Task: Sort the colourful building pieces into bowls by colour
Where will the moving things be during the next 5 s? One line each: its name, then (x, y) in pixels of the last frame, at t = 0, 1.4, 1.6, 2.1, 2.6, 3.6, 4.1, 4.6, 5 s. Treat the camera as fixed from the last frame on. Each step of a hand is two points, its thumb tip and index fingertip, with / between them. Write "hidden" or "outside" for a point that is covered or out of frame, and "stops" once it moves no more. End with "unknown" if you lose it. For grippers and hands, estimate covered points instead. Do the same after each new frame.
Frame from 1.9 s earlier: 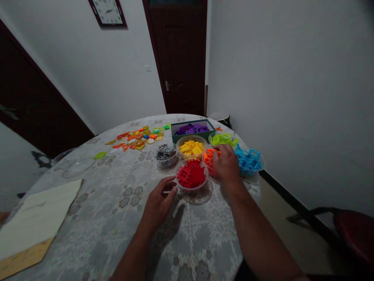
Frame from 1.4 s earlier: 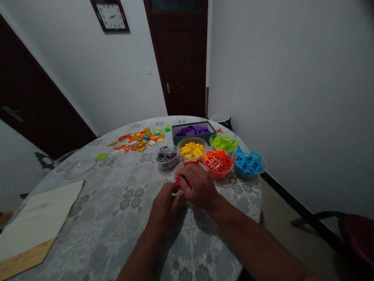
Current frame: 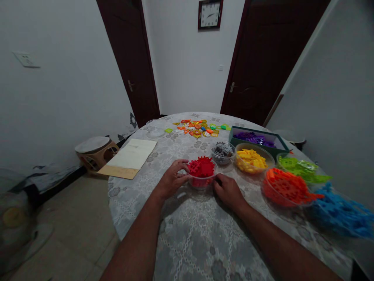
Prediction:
clear plastic bowl: (202, 174) (191, 169) (193, 171) (197, 171) (196, 173) (193, 164) (239, 190) (256, 199) (256, 199)
red building pieces: (201, 168) (191, 166) (193, 168) (198, 169) (197, 169) (198, 178) (211, 165) (211, 165) (199, 166)
left hand: (192, 177)/(190, 175) (182, 162)/(179, 165) (184, 163)/(183, 167) (185, 166)/(185, 171) (185, 167)/(185, 174) (181, 160)/(179, 168) (229, 181)/(227, 183) (242, 199)/(247, 193) (202, 181)/(204, 173)
right hand: (216, 183)/(213, 185) (211, 188)/(208, 167) (211, 188)/(211, 167) (212, 188)/(214, 165) (213, 189)/(212, 167) (217, 186)/(212, 173) (199, 216)/(198, 218) unknown

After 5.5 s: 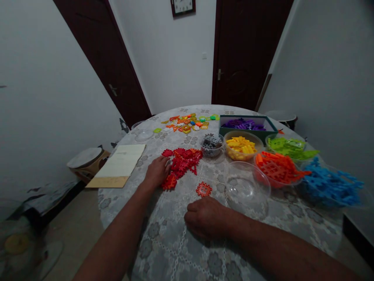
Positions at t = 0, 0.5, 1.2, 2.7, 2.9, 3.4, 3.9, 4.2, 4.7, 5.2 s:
red building pieces: (181, 165) (181, 164) (182, 168) hidden (181, 176) (181, 175) (179, 187) stops
small clear plastic bowl: (212, 146) (212, 146) (212, 146) (212, 146) (212, 146) (212, 146) (210, 148) (202, 159) (178, 153) (170, 144)
grey building pieces: (212, 143) (212, 143) (212, 143) (212, 143) (212, 143) (212, 143) (210, 144) (203, 157) (179, 157) (183, 164)
left hand: (170, 165)/(172, 160) (192, 185)/(196, 178) (176, 197)/(182, 187) unknown
right hand: (192, 225)/(195, 224) (192, 214)/(191, 213) (197, 196)/(195, 191) (193, 197)/(192, 181) (192, 200)/(187, 186) (193, 200)/(186, 187) (195, 196)/(190, 186) (193, 201)/(190, 196) (191, 204)/(190, 202) (192, 203)/(189, 202)

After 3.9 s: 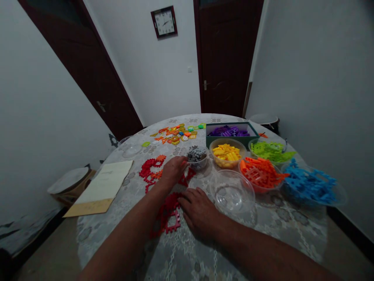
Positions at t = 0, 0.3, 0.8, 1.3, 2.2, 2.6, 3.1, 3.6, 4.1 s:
small clear plastic bowl: (197, 158) (189, 172) (165, 168) (154, 160) (199, 158) (202, 159) stops
grey building pieces: (196, 155) (187, 170) (163, 174) (161, 183) (161, 183) (174, 179) (167, 184) (165, 185) (163, 186)
left hand: (187, 164)/(188, 161) (176, 173)/(177, 174) (154, 181)/(159, 183) (140, 173)/(146, 176) (190, 158)/(187, 148) (176, 168)/(174, 166) (176, 165)/(174, 167) (171, 191)/(173, 180) (150, 182)/(152, 180)
right hand: (184, 214)/(178, 202) (181, 219)/(178, 214) (180, 223)/(179, 221) (180, 222)/(178, 221) (181, 222)/(180, 219) (181, 221)/(179, 218) (181, 221)/(179, 219) (182, 219)/(180, 219) (184, 215)/(179, 211)

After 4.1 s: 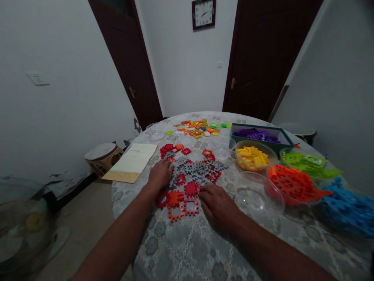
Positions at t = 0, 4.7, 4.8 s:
grey building pieces: (192, 171) (156, 174) (156, 174)
clear plastic bowl: (293, 188) (248, 164) (239, 164)
orange building pieces: (294, 184) (247, 160) (238, 160)
left hand: (172, 167)/(173, 165) (231, 172)/(230, 173) (224, 170)/(223, 172)

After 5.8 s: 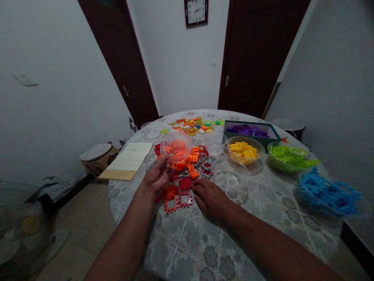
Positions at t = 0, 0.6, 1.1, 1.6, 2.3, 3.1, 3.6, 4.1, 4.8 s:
clear plastic bowl: (176, 148) (239, 160) (275, 186) stops
left hand: (167, 159)/(167, 158) (222, 167)/(216, 166) (274, 196)/(281, 193) (203, 172)/(208, 166) (187, 157)/(184, 151) (186, 162)/(184, 157) (224, 165)/(226, 159) (331, 226)/(331, 218) (325, 208)/(323, 204)
right hand: (196, 197)/(191, 193) (195, 194)/(192, 192) (196, 189)/(195, 188) (195, 195)/(192, 193) (196, 196)/(191, 192) (198, 193)/(192, 186) unknown

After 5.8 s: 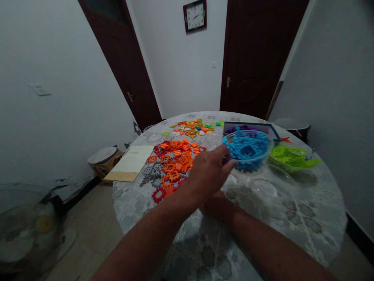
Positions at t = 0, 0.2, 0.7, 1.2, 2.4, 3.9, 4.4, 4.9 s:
clear plastic bowl: (248, 151) (202, 153) (179, 150) (170, 144) (328, 196) (331, 198) stops
blue building pieces: (247, 149) (202, 151) (178, 150) (172, 152) (174, 151) (174, 151) (173, 151) (177, 148)
left hand: (236, 162)/(232, 162) (195, 156)/(191, 159) (170, 155)/(170, 158) (161, 153)/(161, 155) (295, 207)/(292, 205) unknown

